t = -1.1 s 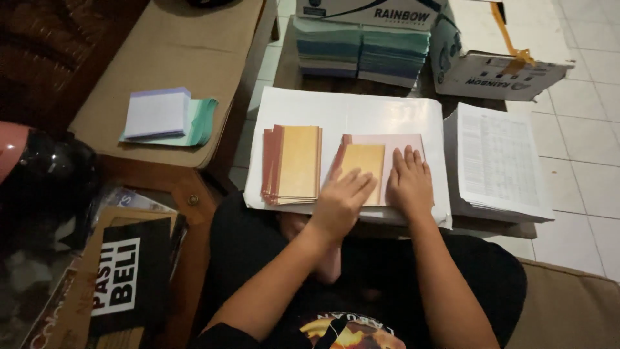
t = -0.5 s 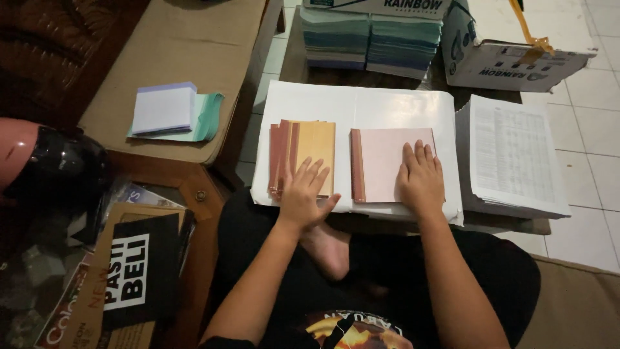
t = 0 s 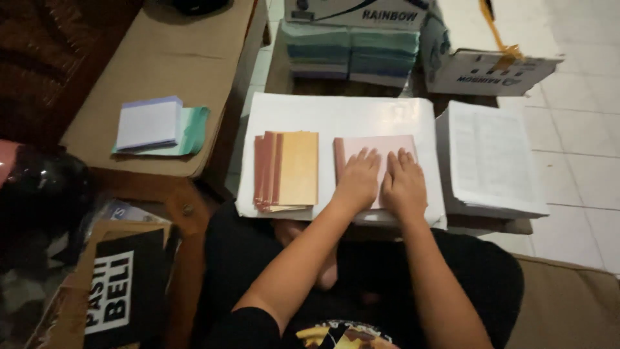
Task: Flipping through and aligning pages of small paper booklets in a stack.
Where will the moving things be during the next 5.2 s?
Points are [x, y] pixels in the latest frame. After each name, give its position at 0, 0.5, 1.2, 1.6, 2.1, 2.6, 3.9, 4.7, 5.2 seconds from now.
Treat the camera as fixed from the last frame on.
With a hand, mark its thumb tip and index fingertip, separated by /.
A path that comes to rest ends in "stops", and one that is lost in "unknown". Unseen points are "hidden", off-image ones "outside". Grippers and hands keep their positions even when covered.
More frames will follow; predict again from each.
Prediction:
pink and yellow booklet sheet: [379, 171] [379, 171] [382, 172] [382, 169] [379, 167] [368, 169] [358, 172] stops
left hand: [373, 177]/[381, 157] [385, 180]/[382, 156] [385, 184]/[381, 160] [383, 168]/[382, 162] [382, 165]/[379, 167] [367, 165]/[377, 161] [374, 158]/[374, 139] [370, 161]/[366, 138] [371, 163]/[375, 141]
right hand: [387, 173]/[391, 154] [400, 182]/[415, 166] [403, 186]/[421, 174] [398, 184]/[399, 171] [392, 185]/[396, 168] [380, 192]/[378, 170] [379, 176]/[374, 152] [373, 160]/[369, 139] [384, 197]/[377, 172]

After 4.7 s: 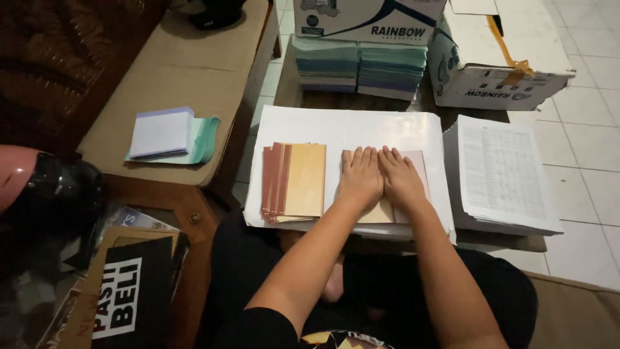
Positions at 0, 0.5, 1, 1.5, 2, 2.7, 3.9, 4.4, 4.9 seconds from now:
pink and yellow booklet sheet: [368, 186] [365, 187] [368, 185] [366, 186] [368, 187] [372, 187] [318, 185] [282, 179] [264, 178]
stack of yellow and maroon booklets: [293, 183] [293, 183] [293, 183] [293, 183] [293, 183] [293, 183] [293, 183] [290, 181] [268, 181]
left hand: [378, 174]/[374, 152] [380, 177]/[384, 155] [386, 171]/[390, 155] [383, 174]/[376, 150] [380, 172]/[377, 151] [395, 175]/[392, 154] [316, 224]/[318, 203] [259, 168]/[259, 167] [255, 180]/[243, 177]
right hand: [382, 174]/[377, 152] [392, 211]/[385, 185] [389, 187]/[390, 164] [391, 211]/[386, 182] [388, 187]/[390, 163] [392, 205]/[397, 183] [338, 190]/[348, 164] [302, 180]/[322, 160] [279, 185]/[290, 163]

